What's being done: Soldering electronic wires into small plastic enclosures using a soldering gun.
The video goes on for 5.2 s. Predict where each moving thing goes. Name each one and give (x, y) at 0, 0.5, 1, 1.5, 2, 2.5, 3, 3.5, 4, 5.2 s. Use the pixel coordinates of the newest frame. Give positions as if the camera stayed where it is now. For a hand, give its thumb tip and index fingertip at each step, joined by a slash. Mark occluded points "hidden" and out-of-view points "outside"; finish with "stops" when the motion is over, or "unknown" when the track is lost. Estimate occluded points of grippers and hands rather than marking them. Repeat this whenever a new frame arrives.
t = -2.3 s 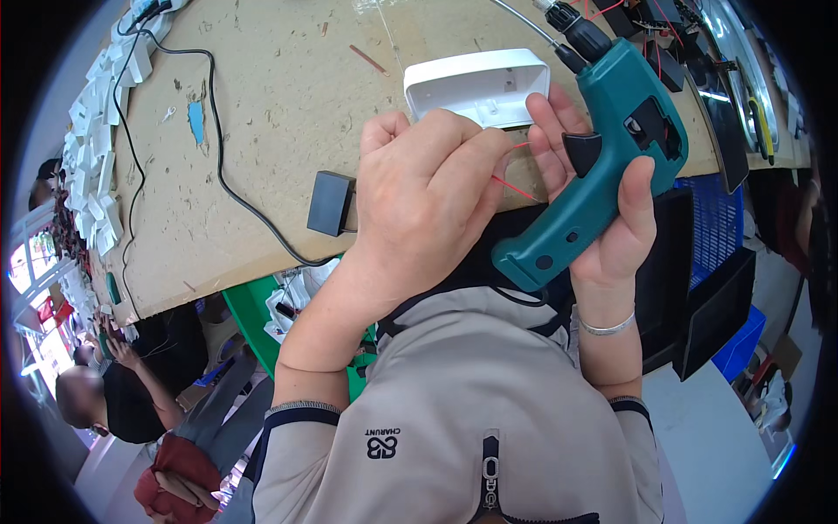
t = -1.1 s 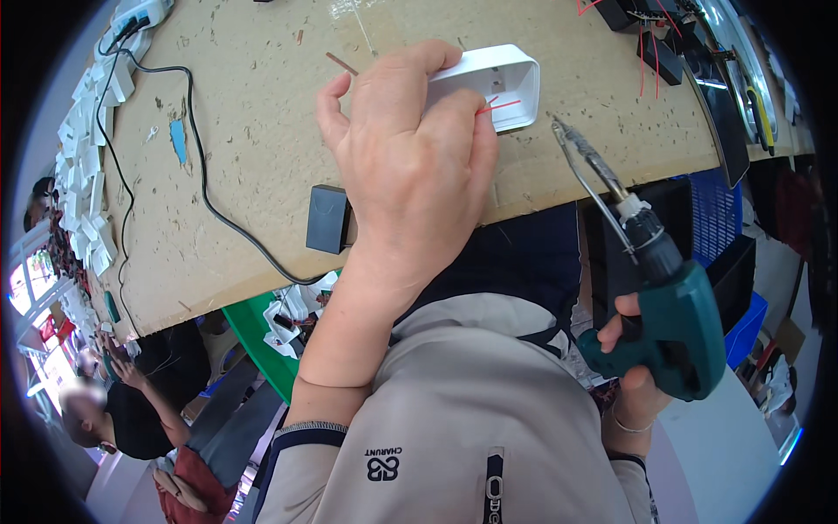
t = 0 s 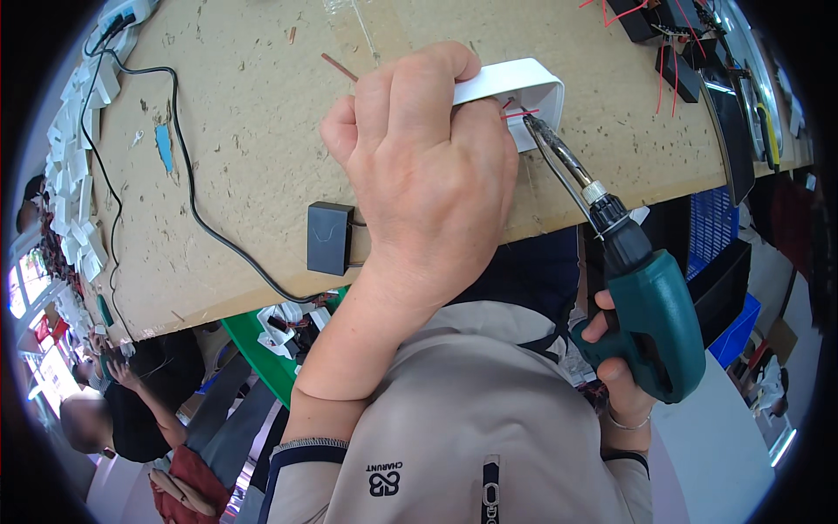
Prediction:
teal soldering gun: (644, 291) (647, 284) (649, 281) (647, 282) (648, 279) (650, 282) (650, 280) (656, 309) (690, 342) (691, 327)
white plastic enclosure: (495, 105) (498, 99) (498, 100) (499, 100) (499, 99) (498, 100) (497, 101) (496, 102) (489, 105) (474, 107)
right hand: (590, 377)/(634, 272) (586, 374)/(633, 265) (589, 366)/(639, 267) (580, 363)/(639, 270) (582, 363)/(643, 266) (582, 372)/(644, 268) (584, 367)/(641, 266) (599, 392)/(642, 289) (625, 426)/(653, 313) (639, 407)/(657, 297)

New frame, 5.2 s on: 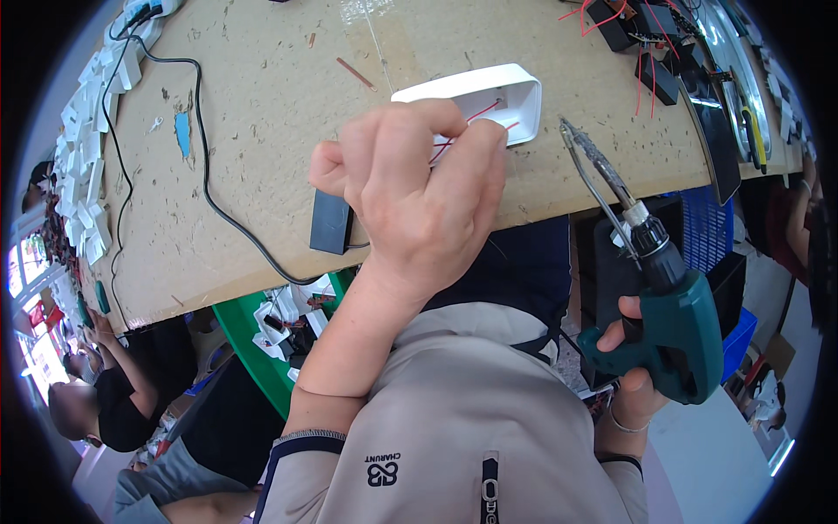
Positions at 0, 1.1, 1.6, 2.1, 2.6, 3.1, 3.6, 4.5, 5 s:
teal soldering gun: (678, 312) (653, 257) (653, 247) (653, 248) (651, 249) (651, 254) (653, 263) (687, 315) (641, 268)
white plastic enclosure: (467, 106) (486, 104) stops
left hand: (475, 151)/(491, 145) (473, 112)/(472, 112) (474, 117)/(476, 114) unknown
right hand: (630, 391)/(644, 289) (607, 343)/(638, 244) (602, 329)/(642, 234) (600, 332)/(645, 241) (593, 340)/(646, 248) (595, 342)/(656, 246) (596, 352)/(655, 259) (631, 386)/(675, 300) (574, 351)/(636, 262)

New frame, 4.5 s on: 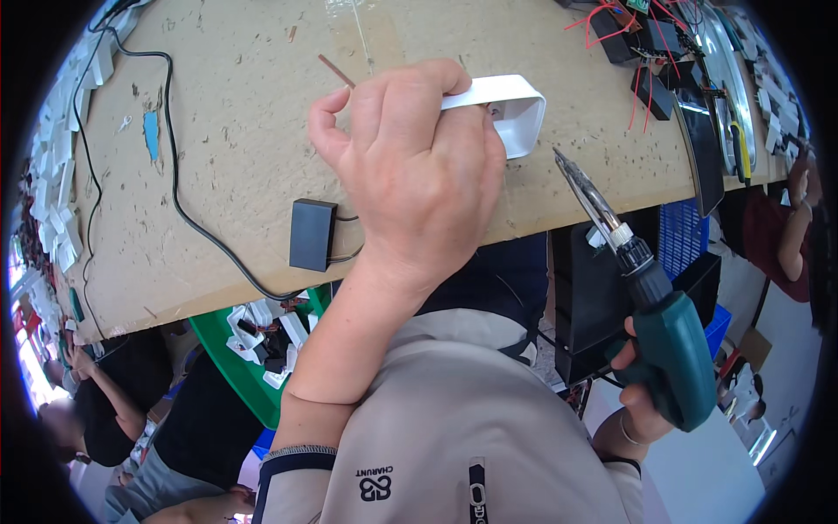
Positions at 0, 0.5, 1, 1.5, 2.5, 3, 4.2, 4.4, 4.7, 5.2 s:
teal soldering gun: (668, 327) (625, 283) (625, 273) (629, 273) (685, 301) (695, 285) (699, 205) (692, 174) (685, 158) (682, 167)
white plastic enclosure: (479, 113) (478, 111) (483, 111) (482, 111) (472, 108) (484, 135) hidden hidden hidden hidden
black module with circuit board and red wires: (312, 234) (312, 235) (313, 234) (312, 234) (314, 229) (329, 223) hidden hidden hidden hidden
left hand: (468, 120)/(470, 119) (467, 121)/(470, 119) (469, 122)/(472, 120) (467, 121)/(470, 119) (470, 120)/(466, 113) (455, 148)/(418, 74) unknown
right hand: (613, 396)/(656, 310) (558, 363)/(620, 275) (561, 355)/(628, 265) (564, 357)/(628, 265) (631, 376)/(654, 276) (656, 349)/(676, 264) (687, 279)/(674, 192) (686, 250)/(652, 176) (680, 214)/(655, 153) (675, 234)/(651, 155)

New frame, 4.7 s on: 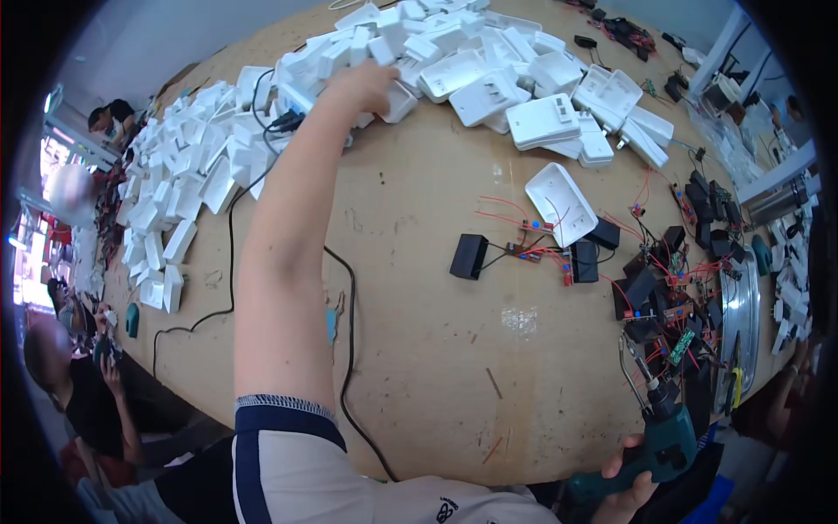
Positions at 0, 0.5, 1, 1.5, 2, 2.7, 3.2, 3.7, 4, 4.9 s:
teal soldering gun: (668, 435) (662, 443) (664, 466) (659, 485) (663, 487) (662, 486) (658, 488) (656, 489) (627, 487) (600, 463)
white plastic enclosure: hidden (395, 240) (427, 356) (474, 384) (527, 418) stops
black module with circuit board and red wires: (469, 255) (469, 255) (469, 255) (469, 255) (469, 255) (395, 314) (375, 369) (390, 384) (412, 415) (428, 443)
left hand: (383, 112)/(394, 76) (398, 232)/(418, 229) (425, 335)/(427, 284) (463, 357)/(456, 310) (536, 375)/(544, 339) (403, 268)/(409, 256) (392, 320)/(424, 282) (411, 338)/(418, 324) (436, 399)/(434, 389) (498, 460)/(512, 457)
right hand: (648, 472)/(653, 427) (641, 482)/(648, 432) (639, 506)/(642, 458) (636, 520)/(636, 474) (636, 523)/(645, 477) (636, 522)/(646, 475) outside/(639, 478) outside/(638, 479) outside/(609, 465) (599, 508)/(563, 439)

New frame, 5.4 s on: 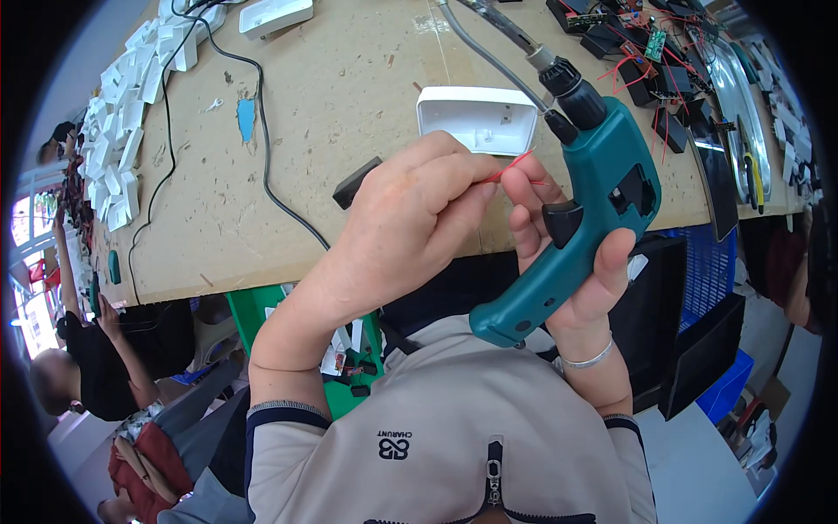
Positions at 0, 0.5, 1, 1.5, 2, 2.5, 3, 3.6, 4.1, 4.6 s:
teal soldering gun: (606, 157) (606, 147) (636, 187) (697, 308) (649, 345) (626, 326) (628, 311) (637, 284) stops
white plastic enclosure: (478, 121) (478, 121) (478, 121) (478, 121) (512, 145) (518, 145) (519, 145) stops
black module with circuit board and red wires: (356, 183) (368, 204) (378, 222) stops
left hand: (477, 188)/(488, 177) (429, 194)/(440, 181) (519, 221)/(527, 206) (525, 210)/(531, 195) (500, 175)/(507, 162) (505, 153)/(503, 147) stops
right hand: (638, 236)/(544, 148) (626, 198)/(570, 130) (652, 247)/(599, 164) (660, 380)/(644, 286) (600, 401)/(623, 321) (569, 380)/(598, 321) (568, 372)/(614, 299) (584, 352)/(627, 278) (580, 357)/(634, 273) (585, 347)/(639, 277)

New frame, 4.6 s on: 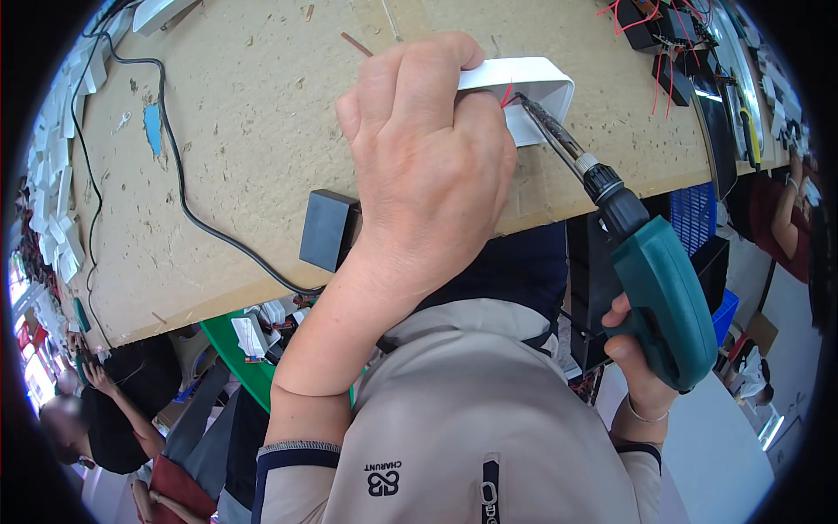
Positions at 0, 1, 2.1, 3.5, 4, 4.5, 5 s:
teal soldering gun: (651, 262) (652, 265) (692, 323) (729, 259) (657, 308) (651, 283) (653, 265)
right hand: (593, 343)/(648, 254) (593, 358)/(652, 251) (631, 400)/(659, 285) (703, 354)/(662, 227) (622, 384)/(610, 288) (597, 365)/(625, 261) (603, 353)/(630, 247)

